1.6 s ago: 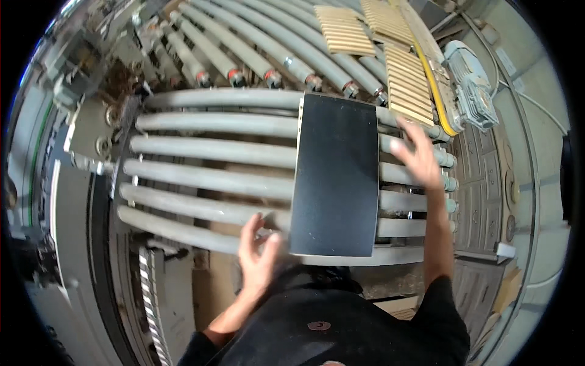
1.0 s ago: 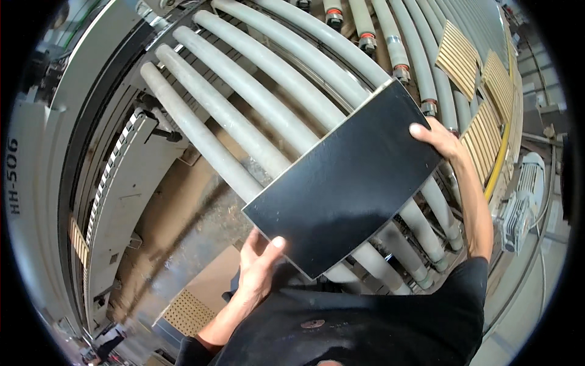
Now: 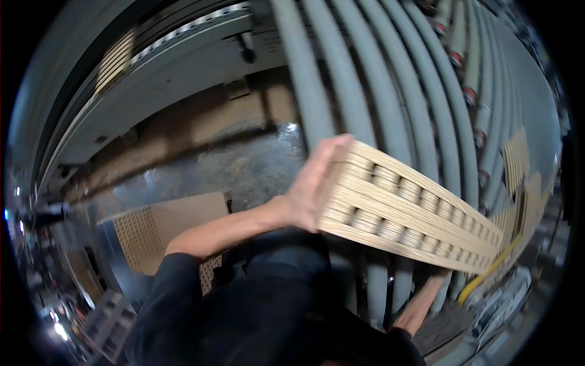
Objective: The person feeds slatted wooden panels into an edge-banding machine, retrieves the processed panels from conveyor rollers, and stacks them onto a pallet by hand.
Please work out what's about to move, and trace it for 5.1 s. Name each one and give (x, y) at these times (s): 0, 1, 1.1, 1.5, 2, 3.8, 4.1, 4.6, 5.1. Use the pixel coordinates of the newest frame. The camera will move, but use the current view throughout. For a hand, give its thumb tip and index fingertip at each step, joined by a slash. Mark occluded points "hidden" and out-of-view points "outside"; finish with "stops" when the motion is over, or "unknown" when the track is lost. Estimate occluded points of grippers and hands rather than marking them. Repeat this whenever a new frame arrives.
stack of black-faced slatted panels: (411, 209) (173, 210) (166, 217) (151, 217) (161, 214) (157, 224) stops
slatted wooden panel with black back: (115, 60) (115, 60) (115, 60) (115, 60) (115, 60) (115, 60) (115, 60) outside outside
left hand: (347, 232)/(350, 139) (158, 256)/(154, 243) (155, 257)/(154, 248) (150, 246)/(156, 247) (159, 232)/(165, 234) (205, 254)/(203, 249) (187, 224)/(190, 222) (224, 134)/(225, 129) (245, 45)/(259, 54)
right hand: (439, 231)/(462, 221) (176, 162)/(193, 138) (158, 172)/(171, 152) (136, 189)/(146, 179) (152, 193)/(159, 188) (194, 178)/(199, 166) (190, 138)/(197, 117) (387, 7)/(400, 22) (374, 32)/(367, 36)

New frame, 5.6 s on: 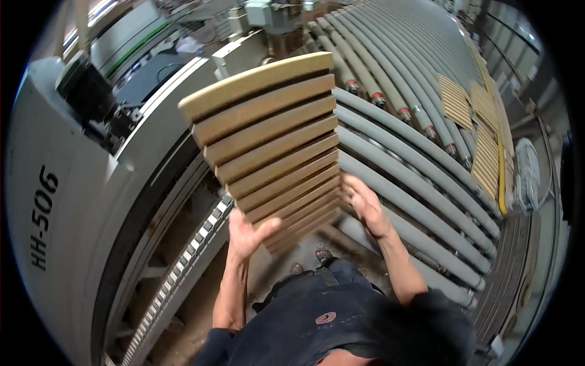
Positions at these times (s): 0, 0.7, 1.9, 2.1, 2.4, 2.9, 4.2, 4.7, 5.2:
slatted wooden panel with black back: (279, 151) (323, 198) (410, 195) (414, 192) (411, 188) hidden hidden hidden (423, 178)
left hand: (280, 222)/(272, 195) (290, 254)/(283, 232) unknown
right hand: (349, 201)/(335, 178) (347, 213)/(343, 189) (433, 186)/(432, 199) (437, 184)/(439, 191) (437, 178)/(444, 179) (345, 217)/(344, 212) (327, 220)/(322, 212) (333, 217)/(329, 211) (328, 166)/(325, 159)

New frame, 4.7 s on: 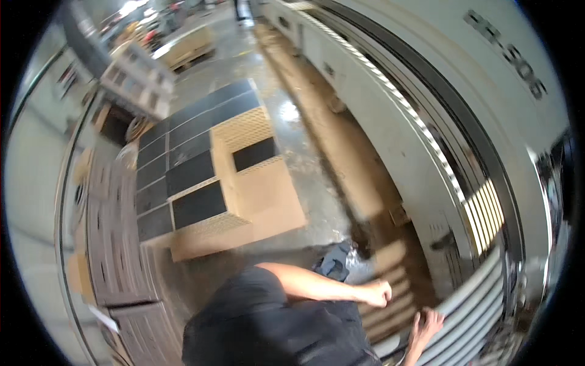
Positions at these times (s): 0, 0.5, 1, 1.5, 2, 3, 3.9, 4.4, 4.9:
slatted wooden panel with black back: (484, 215) (484, 215) (497, 272) (500, 293) (499, 313) outside outside outside outside
left hand: (382, 303)/(387, 301) (433, 249)/(437, 240) (477, 267)/(487, 250) (480, 293)/(490, 277) (477, 300)/(477, 296) (450, 336)/(448, 334) outside/(401, 361) (384, 347)/(409, 355) (381, 346)/(394, 354)
right hand: (418, 316)/(425, 314) (455, 325)/(458, 324) (481, 295)/(488, 302) (476, 313)/(480, 321) (463, 331)/(456, 334) outside/(465, 356) outside outside (336, 365)/outside

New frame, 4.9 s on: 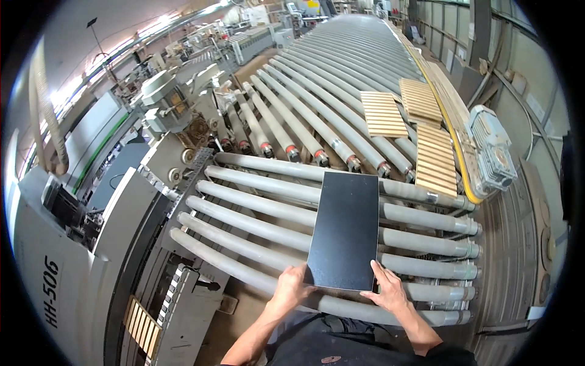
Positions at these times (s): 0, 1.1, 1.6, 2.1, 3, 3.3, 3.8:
slatted wooden panel with black back: (346, 230) (335, 239) (320, 223) stops
slatted wooden panel with black back: (143, 327) (143, 327) (143, 327) (173, 204) (192, 189) (217, 183) (234, 193)
left hand: (313, 287)/(310, 267) (314, 284)/(308, 269) (199, 265)/(183, 261) (212, 223)/(194, 222) (219, 236)/(221, 227) (214, 258)/(207, 239) (227, 272)/(206, 245)
right hand: (362, 296)/(374, 261) (389, 277)/(387, 246) (252, 223)/(249, 203) (223, 198)/(224, 182) (251, 217)/(259, 216) (234, 214)/(233, 197) (260, 233)/(265, 216)

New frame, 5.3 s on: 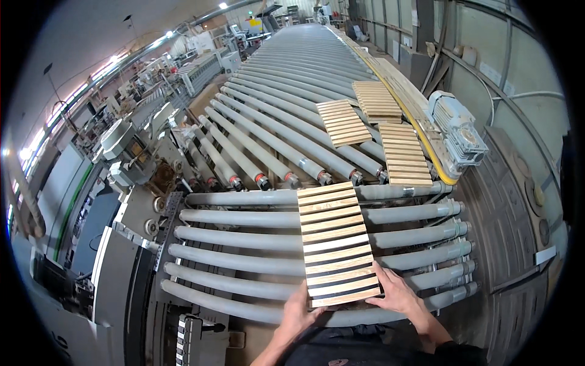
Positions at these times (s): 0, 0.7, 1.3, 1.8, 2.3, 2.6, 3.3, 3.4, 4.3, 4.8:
slatted wooden panel with black back: (336, 243) (336, 243) (334, 247) (320, 236) stops
slatted wooden panel with black back: hidden outside outside outside (156, 316) (148, 302) (155, 255) (158, 249) (146, 219) (194, 236)
left hand: (328, 306)/(315, 278) (325, 304)/(311, 285) (309, 307)/(295, 291) (192, 326)/(173, 323) (175, 332)/(163, 333) (185, 310)/(169, 314) (201, 259)/(183, 260) (202, 254)/(185, 254) (213, 272)/(198, 259) (231, 284)/(197, 264)
right hand: (367, 301)/(377, 261) (373, 301)/(379, 260) (363, 279)/(356, 256) (275, 281)/(258, 264) (196, 287)/(190, 269) (189, 283)/(181, 265) (204, 235)/(201, 222) (207, 231)/(205, 217) (197, 263)/(210, 219) (247, 267)/(248, 255)

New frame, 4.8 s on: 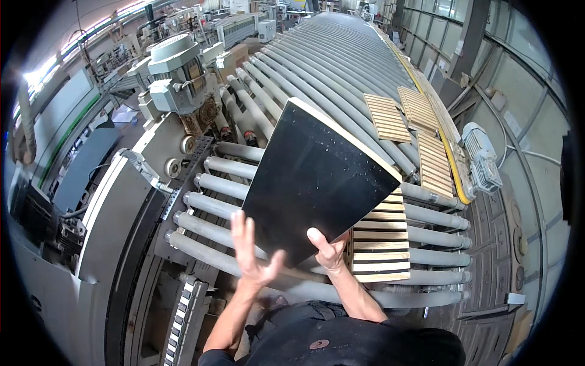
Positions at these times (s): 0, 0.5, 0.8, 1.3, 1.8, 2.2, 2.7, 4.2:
slatted wooden panel with black back: (311, 181) (307, 213) (346, 222) (388, 232) (385, 225) (377, 223) (381, 221) (392, 243)
left hand: (280, 247)/(250, 218) (258, 249)/(252, 232) (309, 257)/(299, 236) (365, 257)/(356, 235) (369, 242)/(353, 229) (351, 243)/(333, 228) (368, 274)/(356, 271) (385, 267)/(335, 257)
right hand: (313, 229)/(315, 217) (322, 223)/(323, 203) (368, 212)/(366, 197) (408, 216)/(405, 208) (401, 206)/(403, 201) (409, 215)/(414, 209) (379, 172)/(373, 164) (425, 207)/(419, 187)

